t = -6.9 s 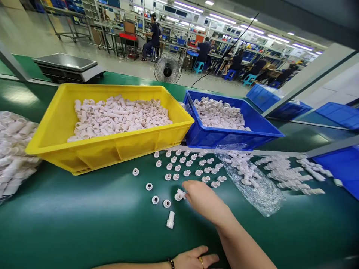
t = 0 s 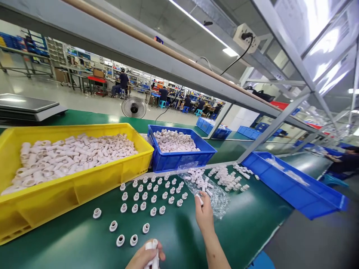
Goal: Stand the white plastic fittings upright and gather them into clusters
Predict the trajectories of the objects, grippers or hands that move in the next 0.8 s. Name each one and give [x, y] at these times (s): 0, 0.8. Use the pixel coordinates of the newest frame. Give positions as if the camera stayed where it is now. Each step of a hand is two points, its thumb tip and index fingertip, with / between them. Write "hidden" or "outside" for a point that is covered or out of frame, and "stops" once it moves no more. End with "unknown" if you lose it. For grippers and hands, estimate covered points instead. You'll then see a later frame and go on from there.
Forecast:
bunch of white plastic fittings: [151, 254] [149, 267]
white plastic fitting: [199, 199] [194, 205]
left hand: [157, 246]/[159, 248] [158, 248]/[160, 255]
right hand: [196, 197]/[197, 193] [154, 259]/[150, 247]

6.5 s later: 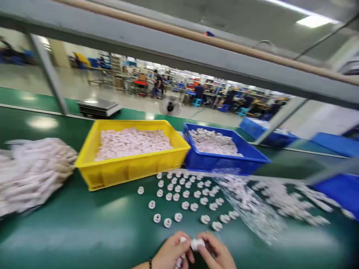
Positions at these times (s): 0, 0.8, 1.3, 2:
bunch of white plastic fittings: [181, 256] outside outside outside
white plastic fitting: [197, 244] [196, 228] stops
white plastic fitting: hidden [190, 254] [201, 253] [210, 242]
left hand: [191, 241]/[192, 245] [194, 264]/[196, 265] [193, 257]/[198, 260] [182, 231]/[196, 250]

